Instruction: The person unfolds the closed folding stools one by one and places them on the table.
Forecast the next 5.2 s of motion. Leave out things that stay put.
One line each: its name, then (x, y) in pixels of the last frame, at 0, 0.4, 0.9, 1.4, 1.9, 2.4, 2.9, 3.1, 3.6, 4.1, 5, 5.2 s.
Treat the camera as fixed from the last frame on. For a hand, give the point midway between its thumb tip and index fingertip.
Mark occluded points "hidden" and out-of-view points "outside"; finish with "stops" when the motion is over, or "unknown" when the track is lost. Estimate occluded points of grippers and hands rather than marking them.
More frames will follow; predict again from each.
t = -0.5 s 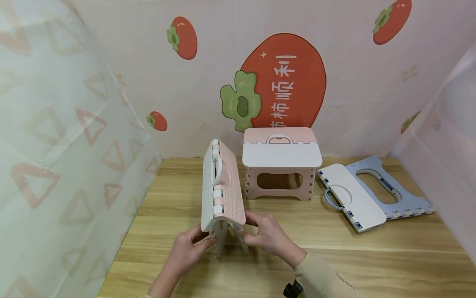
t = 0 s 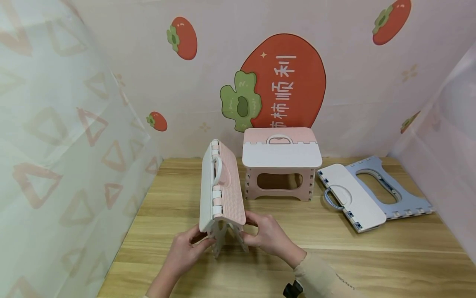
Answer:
left hand: (210, 235) (210, 235) (209, 235) (208, 235) (207, 234) (207, 234) (205, 234) (205, 234) (204, 234) (203, 234) stops

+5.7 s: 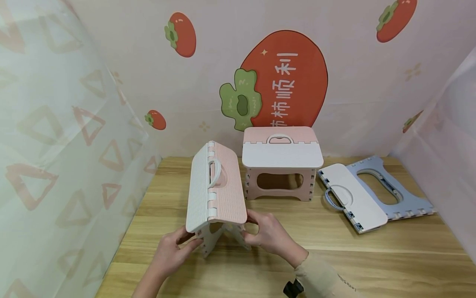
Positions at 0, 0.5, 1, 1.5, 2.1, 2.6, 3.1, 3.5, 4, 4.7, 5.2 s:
left hand: (197, 235) (196, 235) (194, 235) (194, 234) (195, 234) (194, 232) (174, 211) (178, 203) (195, 202) (199, 204) (199, 205)
right hand: (236, 224) (237, 224) (238, 224) (237, 223) (238, 223) (238, 221) (252, 207) (248, 197) (225, 194) (218, 194) unknown

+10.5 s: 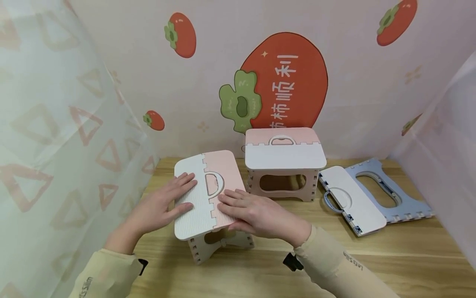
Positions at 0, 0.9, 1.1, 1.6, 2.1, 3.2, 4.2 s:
pink and white folding stool: (213, 200) (208, 203) (206, 203) (204, 204) (202, 205) (199, 205) (196, 200)
left hand: (190, 195) (183, 197) (181, 201) (181, 213) (180, 216) (182, 219) (187, 212)
right hand: (220, 218) (221, 217) (222, 214) (225, 210) (227, 207) (216, 229) (215, 219)

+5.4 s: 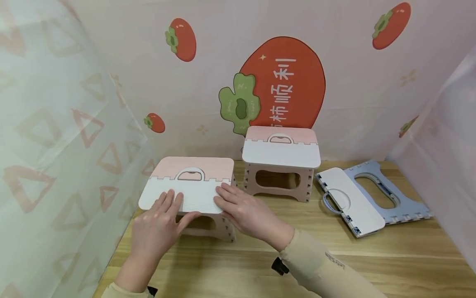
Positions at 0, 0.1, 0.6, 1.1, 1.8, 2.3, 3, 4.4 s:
pink and white folding stool: (191, 195) (191, 193) (192, 184) (195, 175) (198, 167) (200, 162) stops
left hand: (184, 205) (184, 203) (188, 191) (192, 182) (194, 171) (195, 166) (196, 163) (207, 203)
right hand: (214, 208) (214, 206) (215, 200) (217, 196) (221, 185) (222, 181) (223, 179) (267, 222)

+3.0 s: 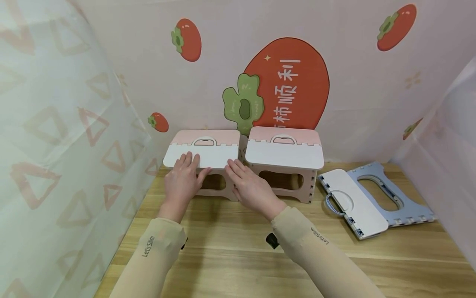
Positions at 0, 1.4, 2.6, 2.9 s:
left hand: (199, 163) (210, 203) (240, 230) (246, 231)
right hand: (226, 178) (270, 222) (378, 216) (389, 217)

